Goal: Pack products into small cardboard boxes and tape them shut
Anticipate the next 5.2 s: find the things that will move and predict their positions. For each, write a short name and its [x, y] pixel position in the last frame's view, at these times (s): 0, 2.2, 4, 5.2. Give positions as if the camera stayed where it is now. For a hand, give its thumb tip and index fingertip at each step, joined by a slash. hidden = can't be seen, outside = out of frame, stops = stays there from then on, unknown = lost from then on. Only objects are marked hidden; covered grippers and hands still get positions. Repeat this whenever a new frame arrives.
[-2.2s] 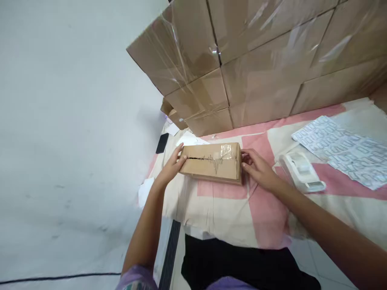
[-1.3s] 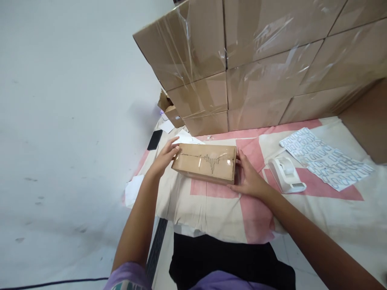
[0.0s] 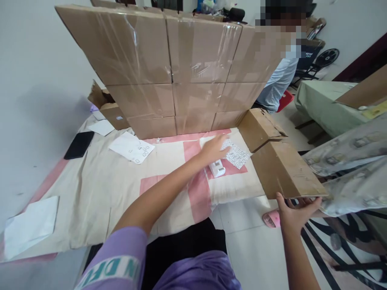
taped brown cardboard box: [285, 171] hidden [270, 140] [270, 140]
brown cardboard box with scribbled flaps: [110, 110] [122, 96] [167, 184] [165, 176]
purple product pack: [94, 108] [93, 103] [161, 171] [168, 162]
left hand: [229, 148]/[229, 139] [94, 103]/[94, 104] [159, 192]/[172, 185] [131, 185]/[121, 163]
right hand: [274, 194]/[317, 195] [101, 111]/[108, 116] [186, 192]/[193, 176] [191, 182]/[196, 159]

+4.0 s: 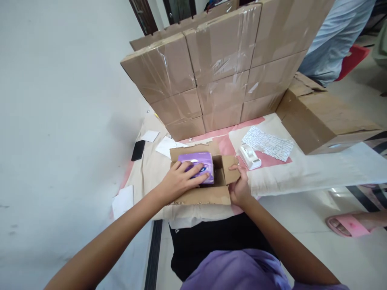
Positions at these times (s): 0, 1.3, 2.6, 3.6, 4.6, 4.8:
brown cardboard box with scribbled flaps: [203, 177] [200, 170] [199, 160] [194, 161] stops
purple product pack: [197, 165] [201, 157] stops
left hand: [197, 182]/[207, 177] [176, 177]/[167, 161] [191, 173]/[192, 161] [259, 167]/[251, 146] stops
right hand: [221, 184]/[226, 169] [224, 175]/[227, 152] unknown

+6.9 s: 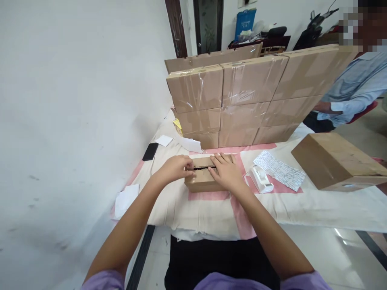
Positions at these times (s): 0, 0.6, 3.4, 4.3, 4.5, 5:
left hand: [194, 174]/[191, 172] [198, 164]/[199, 157] unknown
right hand: [209, 166]/[211, 156] [210, 167]/[210, 157] [211, 168]/[210, 158] [292, 180]/[285, 177] [286, 175]/[278, 171] [288, 173]/[283, 173]

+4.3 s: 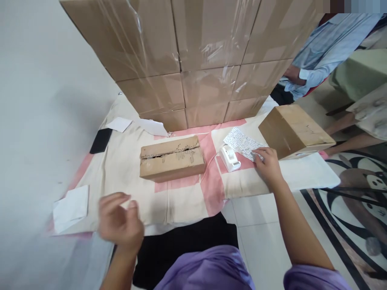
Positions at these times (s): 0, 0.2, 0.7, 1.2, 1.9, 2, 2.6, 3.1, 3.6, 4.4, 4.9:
right hand: [257, 155]/[252, 152] [253, 150]/[246, 147] [254, 148]/[250, 148] [237, 136]/[233, 131] [233, 138]/[229, 135] [233, 138]/[229, 136] [233, 138]/[230, 139] [236, 137]/[232, 139] [236, 139]/[233, 140] stops

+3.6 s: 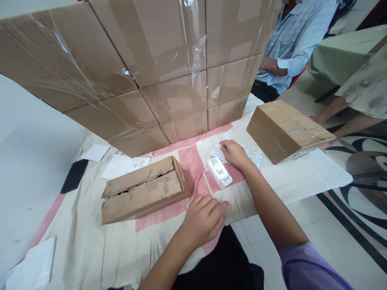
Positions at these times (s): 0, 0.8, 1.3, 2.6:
small printed sticker: hidden [222, 144] [221, 144] [178, 188]
left hand: [219, 210]/[225, 204] [140, 179]/[137, 170] [141, 182]/[142, 177] [136, 180]/[139, 179]
right hand: [224, 147]/[221, 148] [227, 146]/[225, 147] [224, 146]/[222, 146] [178, 189]/[182, 189]

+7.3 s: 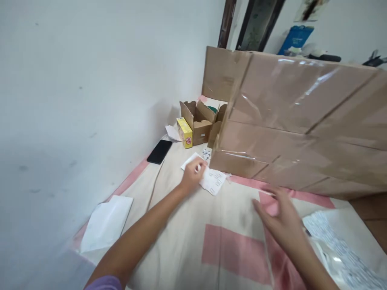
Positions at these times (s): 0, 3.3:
open brown cardboard box: [198, 122] outside
right hand: [258, 200]/[263, 190] outside

